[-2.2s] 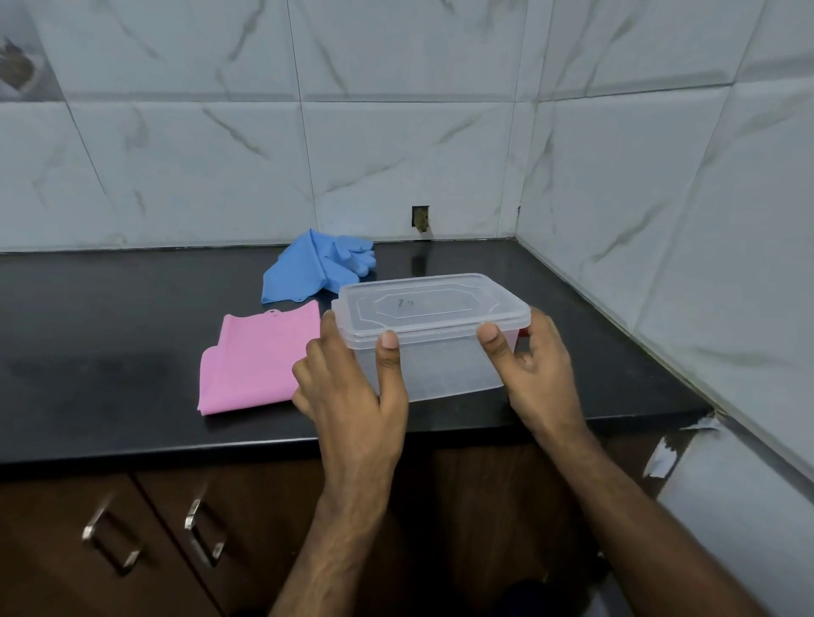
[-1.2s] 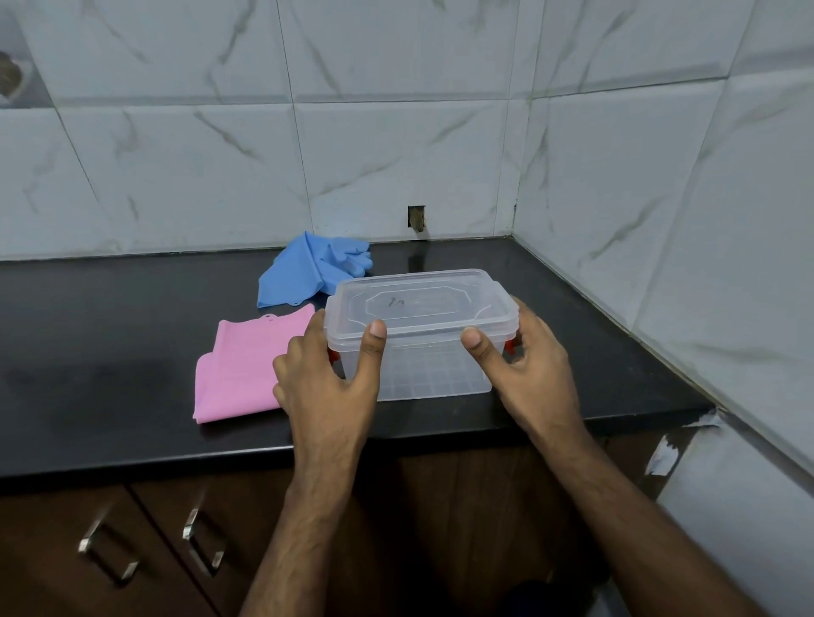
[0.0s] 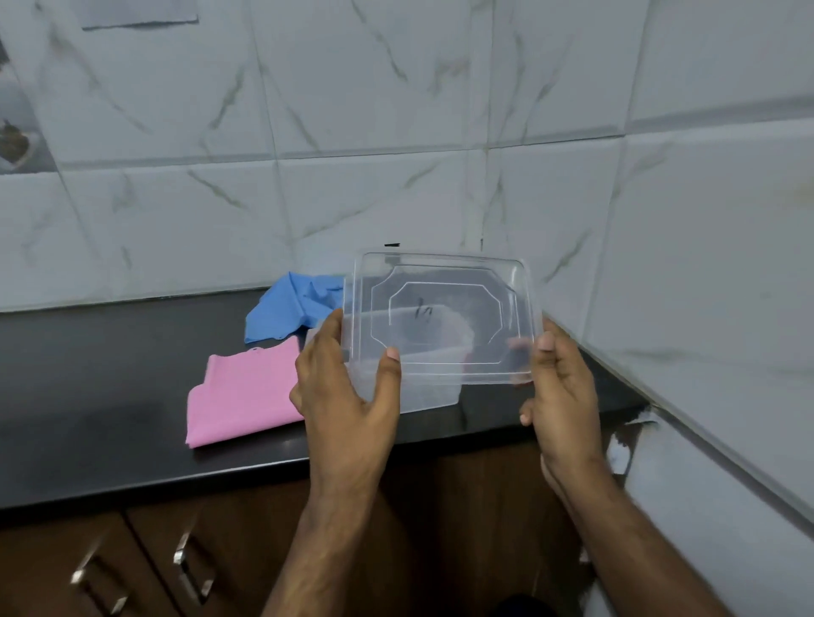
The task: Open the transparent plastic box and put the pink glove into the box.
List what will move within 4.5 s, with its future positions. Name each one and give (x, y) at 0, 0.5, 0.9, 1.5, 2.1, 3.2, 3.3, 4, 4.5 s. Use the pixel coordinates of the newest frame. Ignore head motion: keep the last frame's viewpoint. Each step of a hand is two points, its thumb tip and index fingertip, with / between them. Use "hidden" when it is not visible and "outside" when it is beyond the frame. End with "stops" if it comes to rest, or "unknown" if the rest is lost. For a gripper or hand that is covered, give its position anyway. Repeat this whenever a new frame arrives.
clear plastic lid: (440, 318) (587, 336) (608, 390) (536, 382) (522, 353) (532, 356) stops
left hand: (390, 349)/(339, 314) (545, 381)/(461, 308) (607, 432)/(556, 356) (542, 445)/(552, 429) (541, 400)/(532, 382) (287, 477)/(286, 455) (250, 473)/(250, 460) (229, 441)/(179, 409) (230, 425)/(208, 408)
right hand: (542, 334)/(524, 314) (758, 346)/(743, 329) (698, 434)/(686, 417) (590, 438)/(582, 435) (559, 389)/(555, 366) (348, 463)/(358, 431) (318, 464)/(331, 429) (270, 444)/(304, 398) (266, 436)/(269, 400)

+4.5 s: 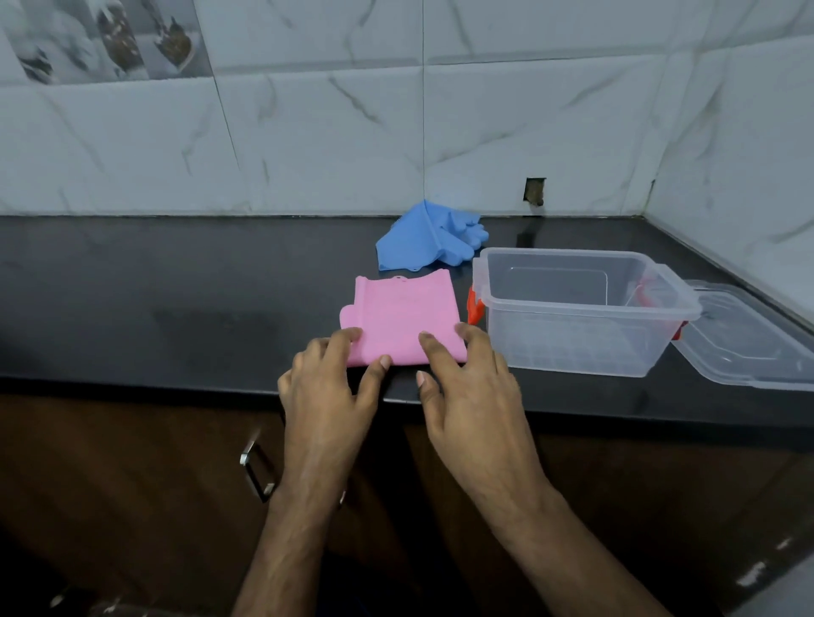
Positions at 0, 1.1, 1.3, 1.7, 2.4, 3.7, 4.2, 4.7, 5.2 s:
folded pink rubber glove: (404, 318) (393, 313) (365, 320) (362, 333) (497, 228) (565, 274) (561, 290) (553, 293) (552, 302)
left hand: (385, 354)/(360, 332) (333, 333)/(322, 336) (305, 342)/(371, 364) (268, 308)/(385, 313) (491, 230)/(498, 212) (558, 201)/(547, 235) (550, 219)/(535, 246) (539, 223)/(520, 243) (539, 225)/(524, 246)
right hand: (424, 373)/(426, 335) (409, 334)/(409, 321) (400, 319)/(394, 308) (412, 306)/(398, 302) (603, 176)/(607, 145) (635, 212)/(627, 210) (620, 214)/(613, 232) (614, 225)/(607, 233) (607, 221)/(610, 245)

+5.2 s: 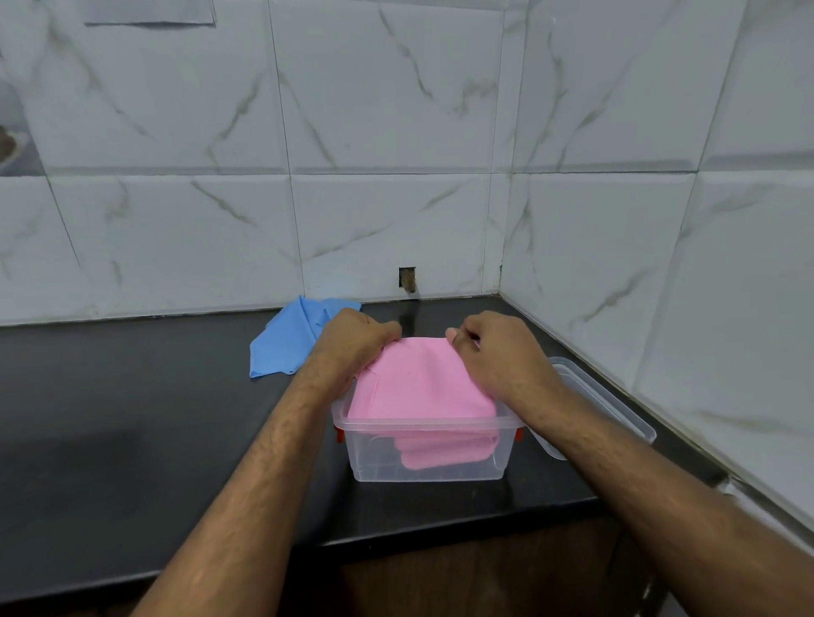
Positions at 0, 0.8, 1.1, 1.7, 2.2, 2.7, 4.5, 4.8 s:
folded pink rubber glove: (424, 394) (431, 412) (435, 408) (427, 422) (418, 431) (420, 438) (424, 422) (426, 424)
left hand: (398, 328)/(387, 349) (409, 348)/(384, 366) (418, 341)/(407, 342) (396, 408)/(404, 377) (385, 403)/(394, 390) (418, 388)/(407, 392) (377, 393)/(392, 382) (382, 398)/(393, 384)
right hand: (451, 324)/(459, 343) (455, 355)/(454, 334) (448, 352)/(448, 354) (461, 429)/(448, 400) (461, 432)/(445, 437) (462, 441)/(442, 441) (468, 407)/(451, 399) (470, 410)/(454, 407)

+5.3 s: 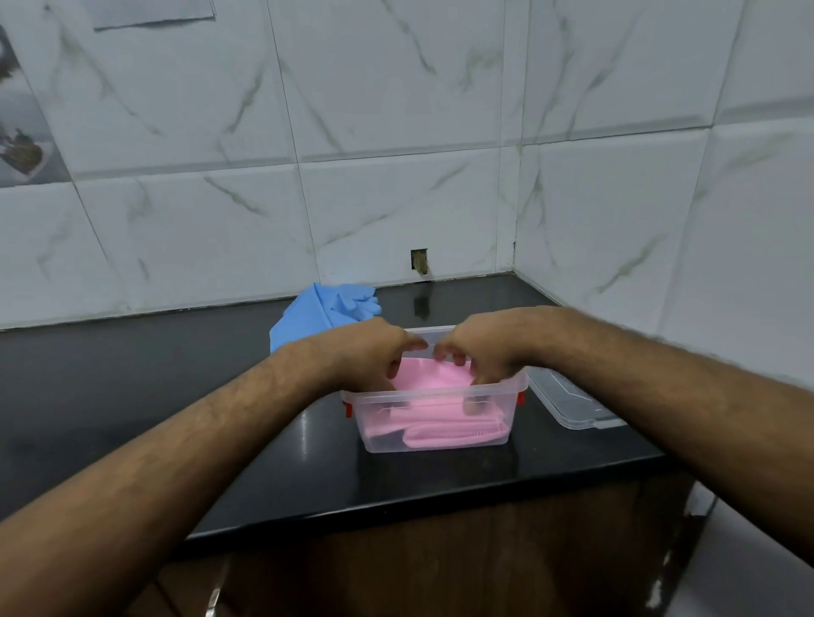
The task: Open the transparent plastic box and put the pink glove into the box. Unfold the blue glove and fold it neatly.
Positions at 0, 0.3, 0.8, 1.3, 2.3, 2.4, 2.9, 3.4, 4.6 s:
clear plastic box with red handles: (435, 396) (435, 396) (435, 396) (435, 396) (435, 396) (438, 390) (452, 368) (459, 337) (470, 335)
folded pink rubber glove: (434, 403) (436, 405) (439, 407) (440, 408) (449, 340) stops
left hand: (402, 387)/(431, 344) (401, 394)/(419, 359) (407, 396)/(413, 368) (399, 399)/(413, 372) (424, 375)/(402, 401) (421, 424)/(381, 418) (407, 386)/(400, 341) (410, 365)/(392, 307) (294, 342)/(284, 348)
right hand: (466, 403)/(436, 360) (481, 411)/(434, 360) (498, 376)/(436, 359) (492, 388)/(438, 359) (480, 368)/(479, 375) (500, 377)/(495, 389) (493, 375)/(492, 377) (449, 370)/(460, 351) (317, 363)/(331, 355)

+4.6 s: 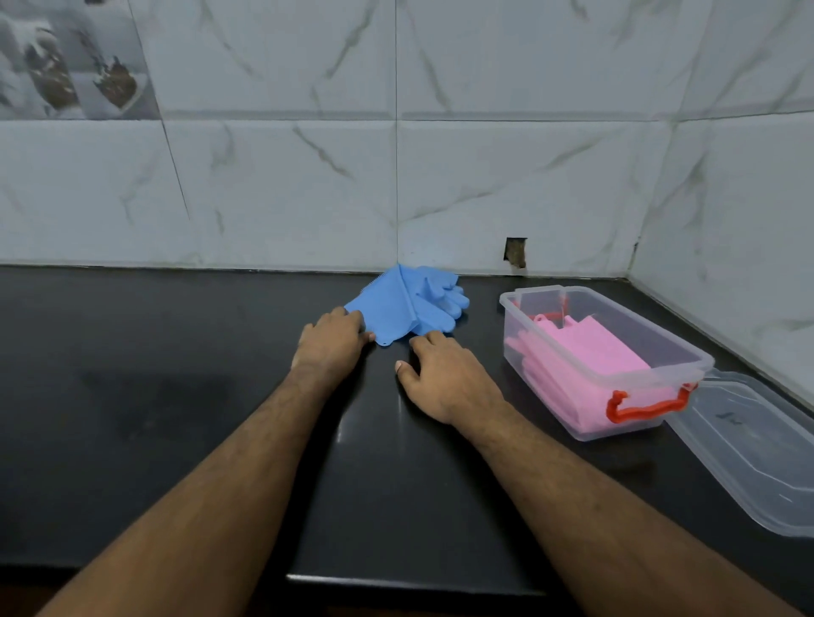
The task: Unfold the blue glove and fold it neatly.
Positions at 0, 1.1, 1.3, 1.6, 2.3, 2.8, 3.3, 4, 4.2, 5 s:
blue rubber glove: (397, 303) (408, 282) (437, 330) (433, 396) (425, 442) (429, 435) stops
blue rubber glove: (443, 295) (443, 295) (443, 295) (443, 295) (443, 295) (443, 295) (412, 278) (371, 251) (364, 253) (384, 257)
left hand: (370, 328)/(357, 332) (389, 259)/(417, 266) (425, 295)/(444, 310) (447, 369)/(443, 380) (397, 339)/(389, 338) (385, 305)/(377, 332) (394, 306)/(383, 325) (366, 286)/(386, 253) (358, 275)/(363, 249) (376, 259)/(406, 265)
right hand: (399, 360)/(413, 351) (440, 286)/(414, 285) (461, 288)/(432, 286) (428, 329)/(431, 316) (421, 344)/(451, 322) (426, 312)/(437, 311) (425, 304)/(438, 325) (414, 259)/(438, 214) (417, 279)/(420, 249) (435, 248)/(415, 255)

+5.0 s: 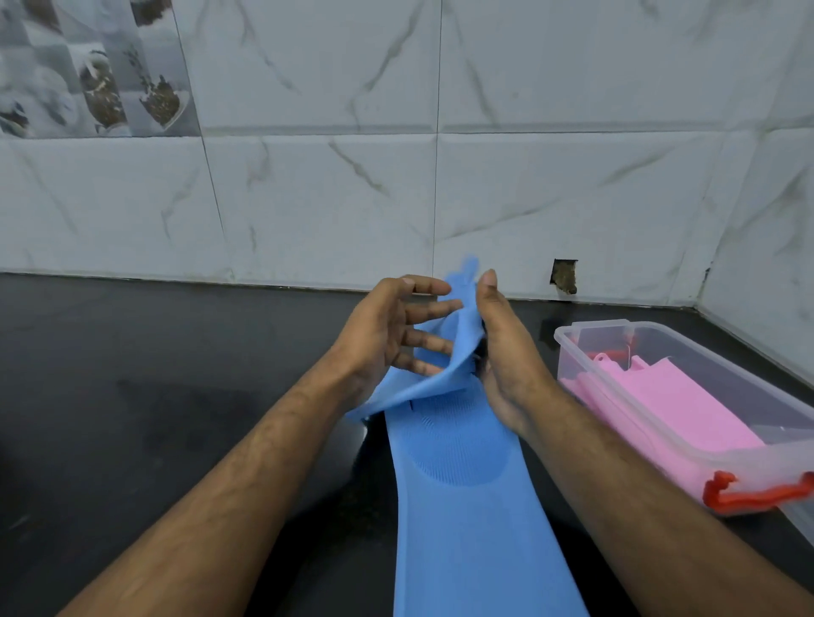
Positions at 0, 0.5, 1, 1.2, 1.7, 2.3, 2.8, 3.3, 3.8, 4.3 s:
blue rubber glove: (471, 502) (471, 502) (471, 502) (471, 502) (471, 502) (471, 502) (454, 604) outside outside outside
blue rubber glove: (452, 350) (473, 391) (488, 448) (476, 452) (475, 463) (481, 473) (482, 476) (480, 495) (477, 505) (479, 508)
left hand: (413, 287)/(446, 293) (354, 269)/(383, 315) (424, 349)/(417, 356) (413, 365)/(417, 361) (422, 367)/(421, 356) (432, 359)/(411, 358) (428, 357)/(426, 357) (407, 352)/(414, 360) (426, 369)/(419, 374) (428, 369)/(411, 379)
right hand: (481, 276)/(456, 282) (473, 314)/(477, 282) (467, 381)/(458, 343) (467, 384)/(458, 353) (465, 385)/(491, 353) (505, 378)/(511, 383) (497, 366)/(489, 360) (482, 382)/(472, 387) (466, 360)/(471, 379) (447, 364)/(453, 375)

